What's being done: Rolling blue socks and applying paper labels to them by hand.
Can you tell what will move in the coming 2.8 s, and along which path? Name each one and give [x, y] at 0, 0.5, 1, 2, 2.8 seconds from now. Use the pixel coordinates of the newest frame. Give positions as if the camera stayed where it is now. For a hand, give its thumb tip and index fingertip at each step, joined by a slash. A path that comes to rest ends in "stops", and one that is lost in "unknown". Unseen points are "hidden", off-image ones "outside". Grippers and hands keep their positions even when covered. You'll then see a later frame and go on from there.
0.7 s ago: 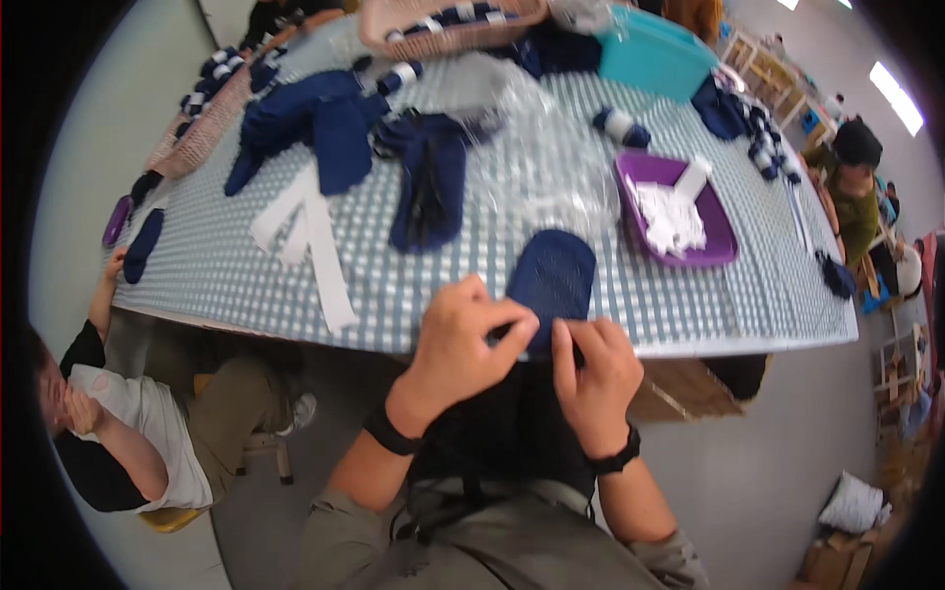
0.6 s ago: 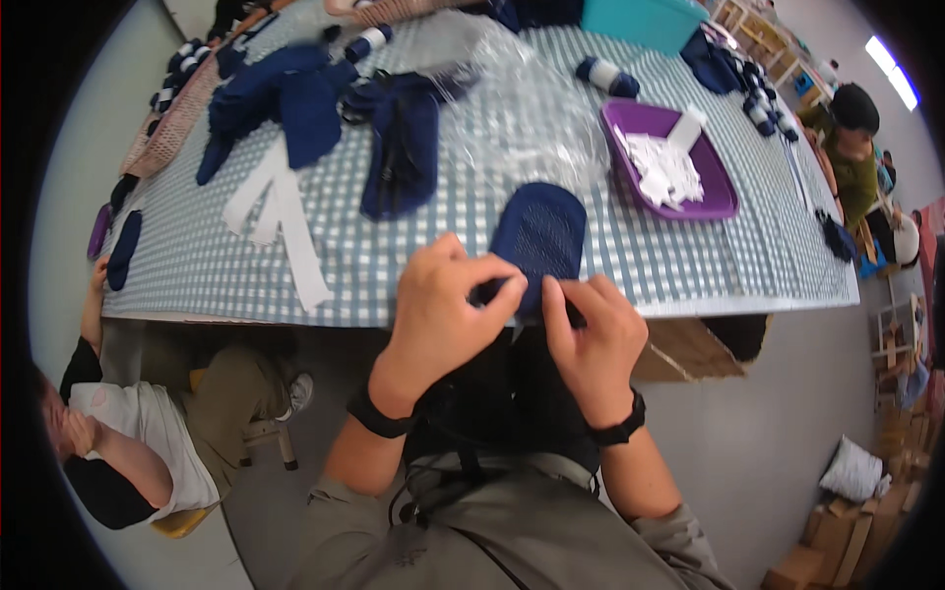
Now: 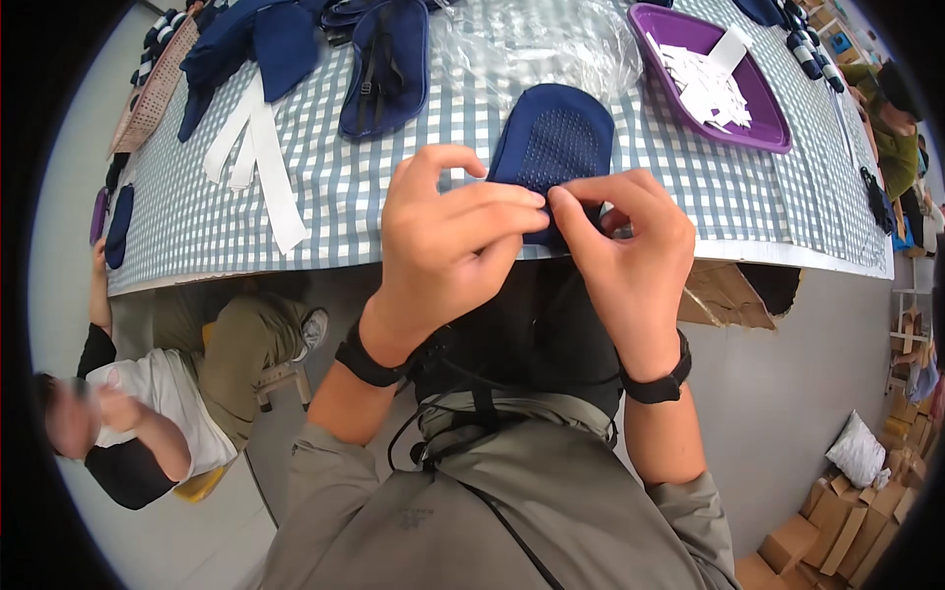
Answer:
left hand: [500, 210]/[531, 215] [519, 235]/[542, 183] [532, 233]/[547, 184] [551, 203]/[545, 177] [544, 190]/[529, 175]
right hand: [566, 200]/[577, 200] [571, 241]/[581, 206] [585, 212]/[588, 194] [596, 177]/[610, 195] [578, 153]/[599, 162]

